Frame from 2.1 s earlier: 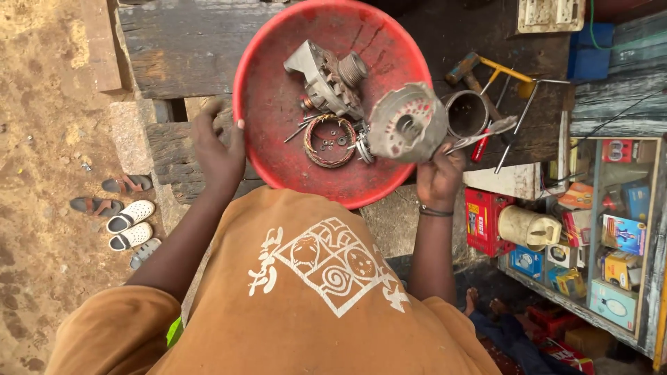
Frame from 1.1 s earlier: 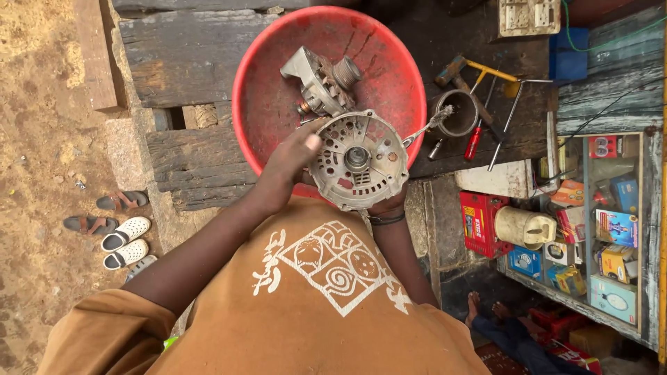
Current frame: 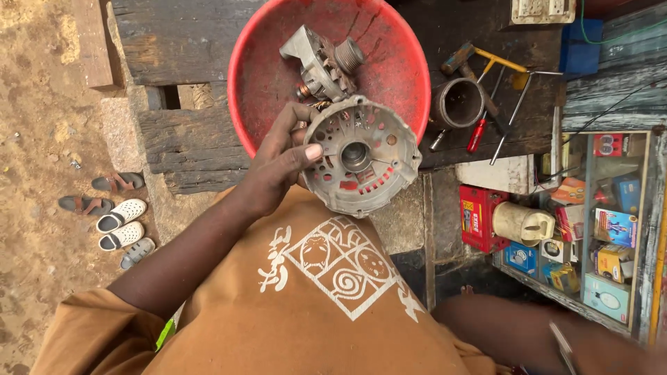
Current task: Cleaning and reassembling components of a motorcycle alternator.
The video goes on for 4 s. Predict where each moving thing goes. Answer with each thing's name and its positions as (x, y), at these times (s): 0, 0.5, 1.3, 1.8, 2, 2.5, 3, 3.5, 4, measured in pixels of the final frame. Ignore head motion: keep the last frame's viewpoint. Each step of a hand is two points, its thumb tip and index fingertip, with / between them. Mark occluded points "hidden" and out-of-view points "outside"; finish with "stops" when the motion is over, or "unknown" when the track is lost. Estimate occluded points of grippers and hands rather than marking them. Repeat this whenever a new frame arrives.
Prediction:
grey perforated alternator end housing: (361, 156) (369, 147) (370, 144) (364, 144) (366, 144) (367, 146) (361, 146) (359, 152) (366, 169)
white toothbrush: (563, 346) hidden hidden (420, 176) (400, 174) (403, 175) (402, 177) (399, 171) (414, 188)
left hand: (314, 150)/(318, 124) (314, 145)/(322, 113) (320, 147)/(320, 104) (322, 172)/(309, 114) (332, 185)/(313, 120) (339, 192)/(315, 126) (334, 188)/(310, 122) (325, 177)/(310, 116) (332, 175)/(329, 129)

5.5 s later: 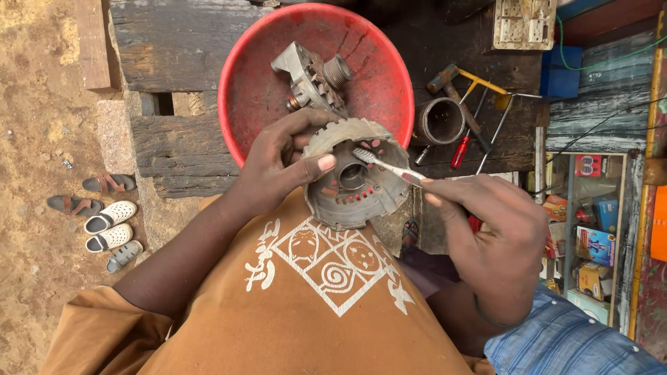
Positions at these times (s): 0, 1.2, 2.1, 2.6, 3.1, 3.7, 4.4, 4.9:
grey perforated alternator end housing: (355, 173) (361, 181) (320, 146) (305, 172) (285, 231) (265, 215) (237, 186) (232, 144)
white toothbrush: (413, 177) (405, 171) (419, 147) (379, 121) (326, 147) (298, 162) (247, 184) (251, 165)
left hand: (330, 160)/(338, 122) (350, 175)/(353, 133) (267, 148)/(282, 102) (232, 160)/(276, 106) (165, 259)/(263, 146) (190, 272)/(233, 139) (166, 232)/(201, 119) (194, 172)/(193, 100)
right hand: (428, 189)/(427, 176) (444, 201)/(423, 184) (457, 183)/(454, 185) (448, 171)/(443, 174) (441, 170)/(436, 173) (433, 174)/(430, 173) (418, 170)/(417, 167) (375, 178)/(374, 166)

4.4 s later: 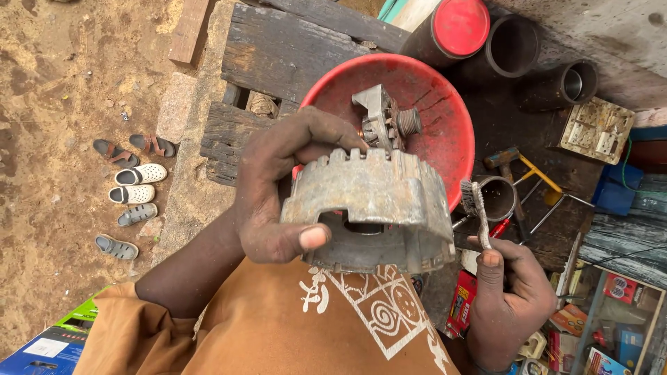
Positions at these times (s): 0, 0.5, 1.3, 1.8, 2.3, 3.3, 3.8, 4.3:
grey perforated alternator end housing: (369, 210) (362, 162) (325, 140) (329, 140) (327, 140) (328, 141) (345, 145) (364, 136)
white toothbrush: (485, 237) (426, 207) (423, 186) (428, 185) (428, 185) (428, 185) (428, 185) hidden
green stator ring with copper windings: (377, 164) (377, 164) (377, 164) (377, 164) (377, 164) (370, 170) (390, 176) (418, 160)
silver crescent-shaped rectifier plate: (417, 178) (417, 178) (417, 178) (415, 166) (424, 160) (445, 152) stops
left hand: (319, 232)/(350, 141) (329, 183)/(335, 120) (324, 147)/(302, 116) (329, 149)/(307, 119) (326, 147)/(305, 121) (324, 142)/(309, 120) (328, 143)/(324, 127) (374, 154)/(392, 161)
right hand: (487, 243)/(483, 240) (427, 232)/(428, 221) (402, 209)/(410, 203) (392, 184)/(406, 178) (427, 155)/(434, 155) (354, 202)/(357, 184) (371, 212)/(380, 197) (377, 216)/(389, 193)

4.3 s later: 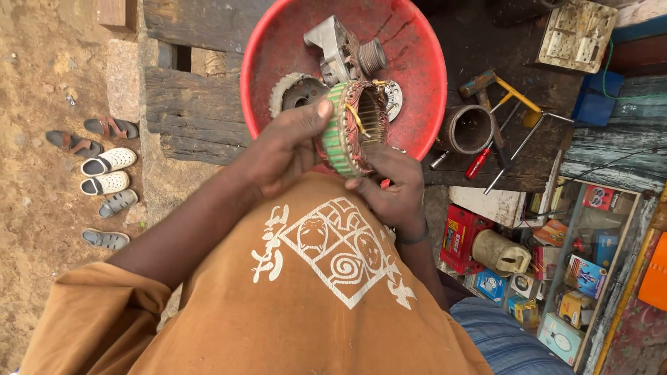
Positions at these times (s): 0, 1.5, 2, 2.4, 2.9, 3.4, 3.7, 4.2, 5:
green stator ring with copper windings: (353, 128) (333, 147) (334, 148) (331, 144) (333, 144) (334, 145) (343, 147) (351, 178) (346, 215)
left hand: (327, 113)/(351, 116) (340, 134)/(347, 126) (345, 135)/(352, 126) (337, 129)/(344, 121) (333, 125)/(349, 119) (349, 154)/(350, 146) (351, 185)/(337, 174) (336, 231)/(328, 200) (331, 292)/(316, 231)
right hand: (344, 182)/(354, 154) (334, 171)/(353, 166) (344, 165)/(355, 164) (369, 169)/(382, 152) (380, 131)/(388, 121) (379, 136)/(386, 131) (389, 159)/(397, 157) (367, 217)/(399, 214) (348, 290)/(385, 285)

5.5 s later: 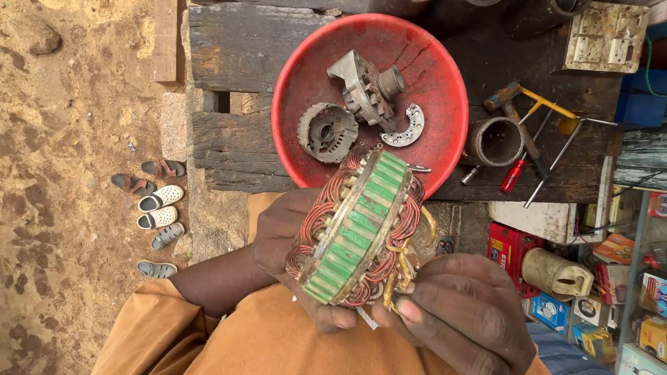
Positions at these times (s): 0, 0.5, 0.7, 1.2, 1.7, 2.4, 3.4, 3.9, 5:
green stator ring with copper windings: (355, 226) (356, 211) (353, 202) (348, 192) (346, 185) (345, 179) (343, 174) (345, 173) (348, 171)
left hand: (355, 313)/(352, 263) (359, 291)/(348, 237) (361, 276)/(349, 228) (366, 257)/(349, 212) (362, 240)/(343, 209) (358, 221)/(345, 196) (357, 213)/(346, 197) (358, 211)/(348, 190) (362, 201)/(349, 188)
right hand: (388, 316)/(410, 311) (390, 265)/(428, 261) (401, 249)/(425, 235) (407, 225)/(402, 226) (412, 204)/(388, 232) (390, 203)/(402, 191) (394, 199)/(398, 209) (405, 185)/(394, 210) (405, 179)/(396, 199)

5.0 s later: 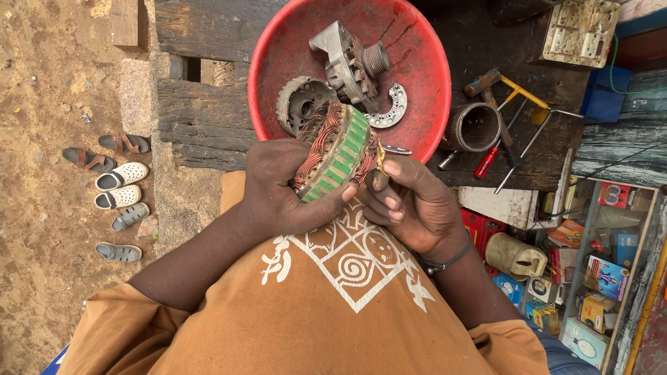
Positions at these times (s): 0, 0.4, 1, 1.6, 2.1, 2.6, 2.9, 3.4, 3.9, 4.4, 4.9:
left hand: (350, 187)/(336, 173) (349, 188)/(330, 177) (362, 159)/(327, 166) (342, 171)/(339, 157) (345, 185)/(349, 162) (344, 189)/(344, 172) (345, 189)/(340, 174) (341, 186)/(335, 173) (337, 182)/(332, 170) (338, 180)/(333, 170) (342, 181)/(332, 173)
right hand: (394, 164)/(384, 185) (394, 166)/(388, 184) (380, 162)/(390, 159) (386, 151)/(377, 169) (386, 160)/(379, 171) (387, 166)/(383, 165) (375, 167)/(382, 169) (390, 162)/(378, 178) (373, 163)/(374, 167) (386, 150)/(378, 159) (368, 166)/(376, 160)

